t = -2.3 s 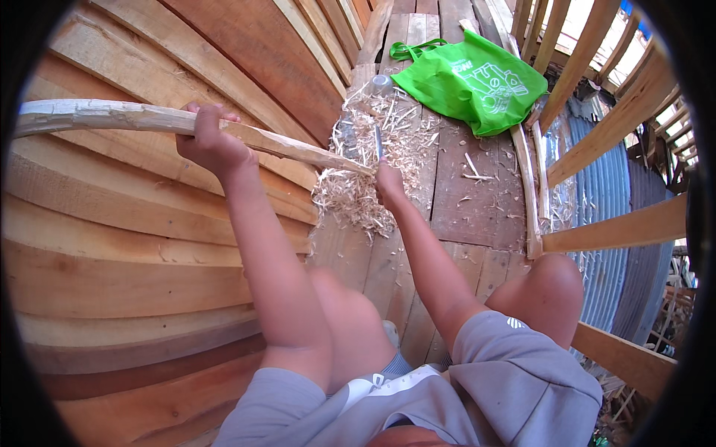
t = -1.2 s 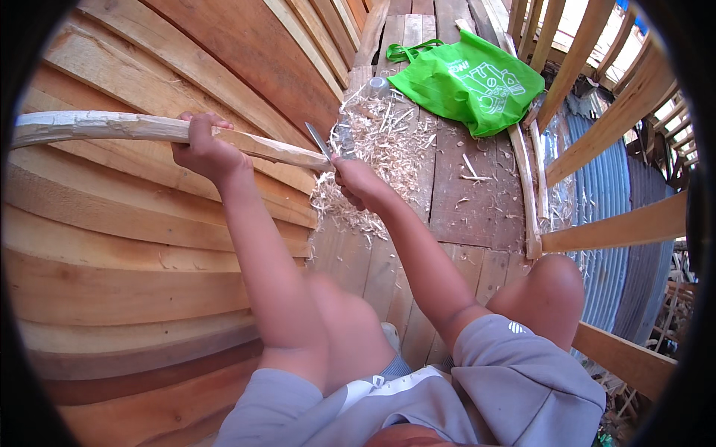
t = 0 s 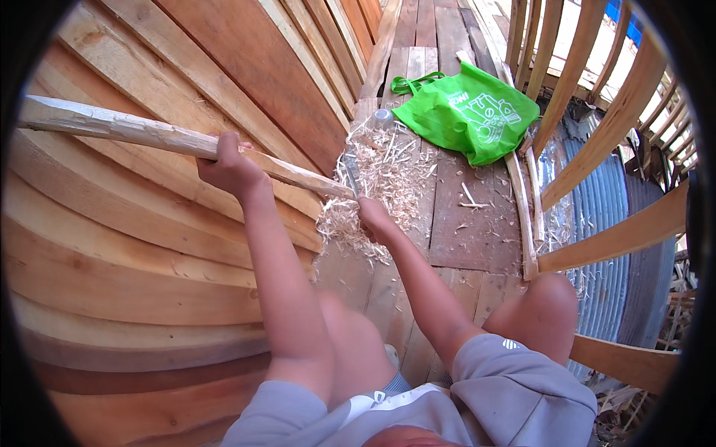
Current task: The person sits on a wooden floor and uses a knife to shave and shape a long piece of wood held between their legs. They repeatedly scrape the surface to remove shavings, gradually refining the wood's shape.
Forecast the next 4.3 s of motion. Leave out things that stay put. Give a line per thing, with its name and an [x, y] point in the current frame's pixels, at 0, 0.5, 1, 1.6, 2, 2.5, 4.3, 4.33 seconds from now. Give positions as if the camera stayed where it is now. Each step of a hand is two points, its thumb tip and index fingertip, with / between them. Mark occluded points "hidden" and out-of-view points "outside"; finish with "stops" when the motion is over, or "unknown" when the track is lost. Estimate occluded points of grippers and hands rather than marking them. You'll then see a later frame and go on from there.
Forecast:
long carved wooden stick: [192, 143] [197, 145] [197, 148] [199, 142] [200, 145] [213, 149] [191, 189] [194, 187]
metal-bladed knife: [356, 184] [345, 180] [325, 175] [356, 186] [352, 187] [350, 185] [354, 198] [366, 204]
left hand: [229, 132]/[222, 133] [227, 137]/[222, 138] [228, 141]/[225, 150] [230, 133]/[228, 141] [227, 136]/[223, 141] [245, 139]/[235, 137] [220, 170]/[210, 174] [221, 166]/[211, 170]
right hand: [352, 191]/[348, 213] [345, 193]/[345, 211] [340, 191]/[342, 214] [362, 194]/[366, 214] [364, 201]/[369, 218] [357, 202]/[363, 216] [363, 208]/[366, 222] [370, 213]/[374, 225]

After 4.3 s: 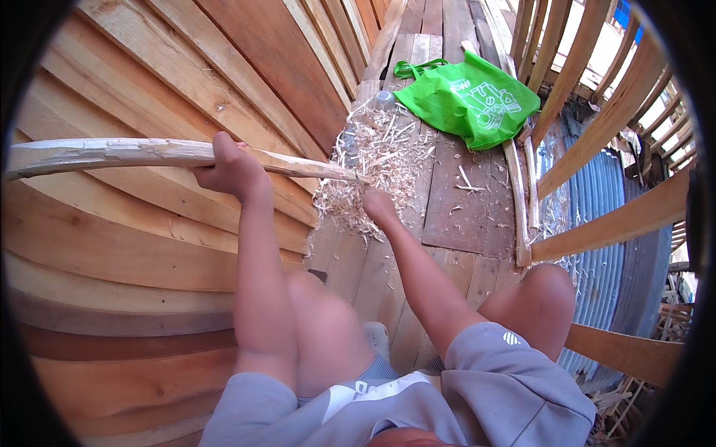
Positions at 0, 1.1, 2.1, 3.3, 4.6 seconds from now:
long carved wooden stick: [192, 153] [186, 160] [205, 145] [246, 122] [196, 160]
metal-bladed knife: [360, 181] [299, 171] [369, 185] hidden [326, 161]
left hand: [221, 133]/[210, 138] [212, 139]/[203, 144] [239, 123]/[230, 127] [287, 108]/[263, 107] [226, 136]/[213, 140]
right hand: [363, 190]/[367, 203] [324, 172]/[323, 194] [372, 198]/[372, 201] [380, 193]/[377, 210] [347, 167]/[345, 183]

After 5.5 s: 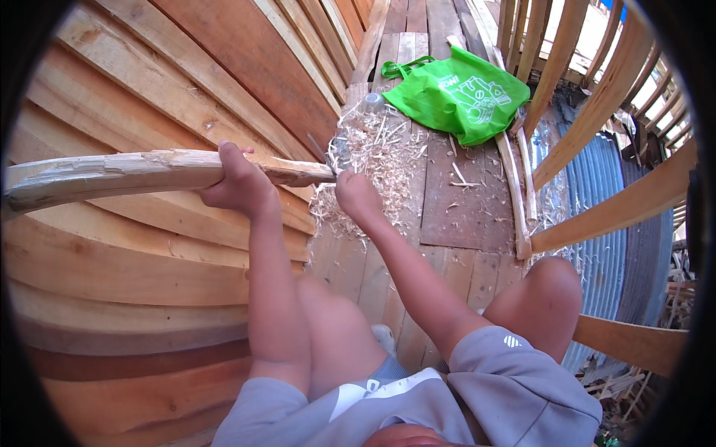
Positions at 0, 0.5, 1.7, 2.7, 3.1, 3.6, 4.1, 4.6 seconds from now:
long carved wooden stick: [196, 169] [193, 174] [183, 183] [180, 191] stops
metal-bladed knife: [329, 163] [339, 176] [329, 174] [295, 181] [317, 179] [328, 178] [330, 174] [330, 184]
left hand: [225, 142]/[216, 148] [219, 146]/[206, 150] [201, 157]/[201, 162] [200, 166]/[202, 171] stops
right hand: [346, 176]/[346, 189] [351, 180]/[352, 190] [349, 184]/[348, 201] [318, 187]/[320, 213] [336, 184]/[338, 203] [346, 179]/[351, 195] [337, 179]/[350, 197] [337, 202]/[341, 217]

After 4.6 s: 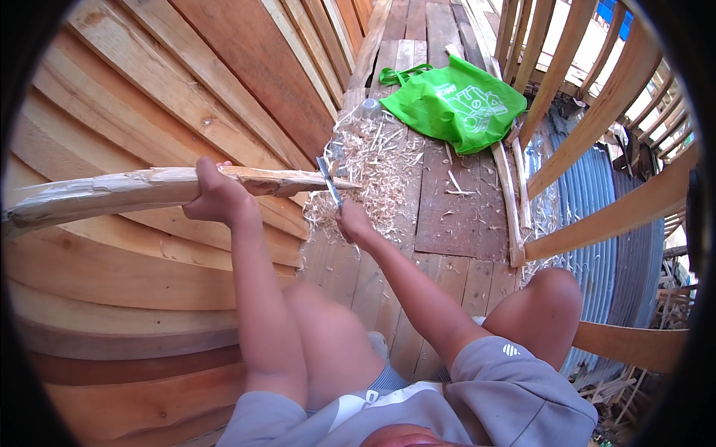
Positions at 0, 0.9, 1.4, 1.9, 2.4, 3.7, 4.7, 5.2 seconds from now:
long carved wooden stick: [179, 186] [190, 180] [189, 184] [188, 185] [184, 191] [180, 186] [209, 135] [248, 91]
metal-bladed knife: [331, 186] [336, 177] [318, 180] [345, 183] [337, 186] hidden [323, 164] [357, 161]
left hand: [203, 158]/[202, 162] [212, 157]/[210, 162] [210, 160]/[210, 166] [210, 162]/[208, 167] [206, 166]/[205, 170] [205, 159]/[204, 166] [250, 121]/[241, 120] [293, 80]/[286, 81]
right hand: [338, 204]/[340, 220] [347, 187]/[347, 198] [337, 184]/[340, 201] [362, 176]/[369, 192] [345, 181]/[344, 202] [330, 205]/[327, 226] [339, 163]/[337, 189] [368, 165]/[363, 180]

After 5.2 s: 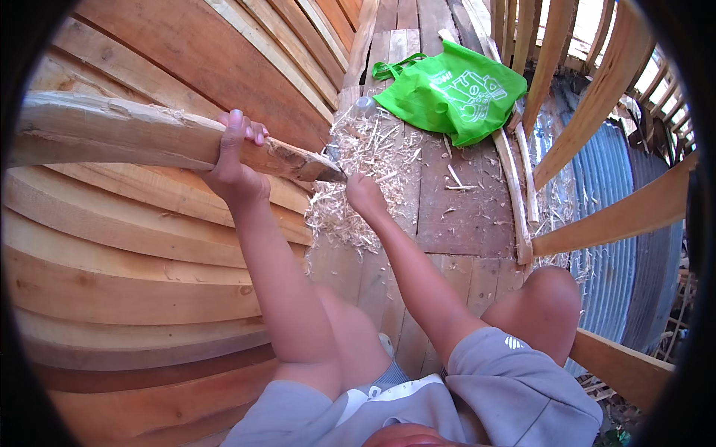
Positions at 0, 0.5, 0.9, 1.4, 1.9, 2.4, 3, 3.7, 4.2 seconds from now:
long carved wooden stick: [197, 141] [180, 160] [170, 169] [167, 176] [168, 177] [167, 178] [163, 184] [166, 176] [165, 170]
metal-bladed knife: [341, 170] [338, 177] [330, 173] [326, 177] [336, 181] [336, 181] [317, 177] [344, 217] [374, 198]
left hand: [235, 120]/[231, 121] [212, 133]/[211, 134] [196, 143]/[199, 142] [191, 147]/[193, 149] [195, 153]/[196, 154] [194, 152]/[193, 155] [188, 160]/[189, 161] [190, 150]/[190, 152] [188, 141]/[187, 143]
right hand: [352, 173]/[351, 187] [352, 178]/[350, 195] [341, 170]/[343, 188] [340, 174]/[344, 193] [348, 183]/[352, 199] [352, 184]/[357, 199] [329, 177]/[336, 194] [356, 216]/[365, 224] [379, 188]/[397, 202]

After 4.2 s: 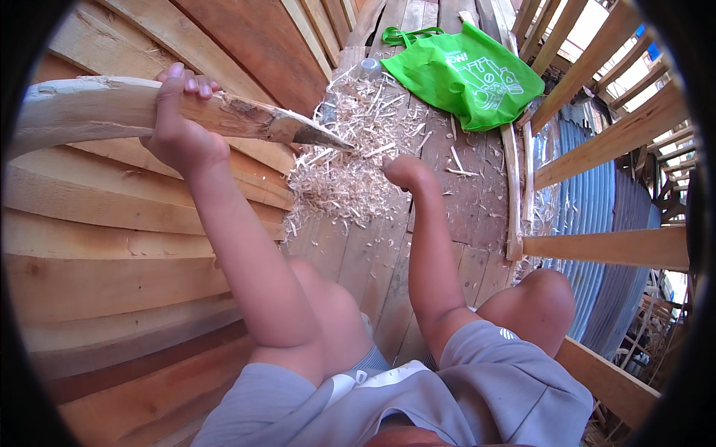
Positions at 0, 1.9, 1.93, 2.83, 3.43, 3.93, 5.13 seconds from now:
long carved wooden stick: [139, 108] [76, 256] [85, 248] [92, 142] [106, 140] [125, 142] [121, 163]
metal-bladed knife: [375, 167] [387, 143] [386, 144] [367, 154] [323, 172] [320, 166] [324, 163]
left hand: [177, 69]/[175, 73] [41, 215]/[49, 213] [52, 203]/[59, 200] [139, 111]/[137, 117] [142, 102]/[140, 106] [158, 109]/[165, 109] [157, 125]/[171, 133]
right hand: [384, 157]/[398, 175] [388, 145]/[388, 166] [388, 144]/[389, 166] [370, 154]/[375, 175] [337, 175]/[331, 194] [336, 172]/[341, 187] [340, 173]/[338, 186]

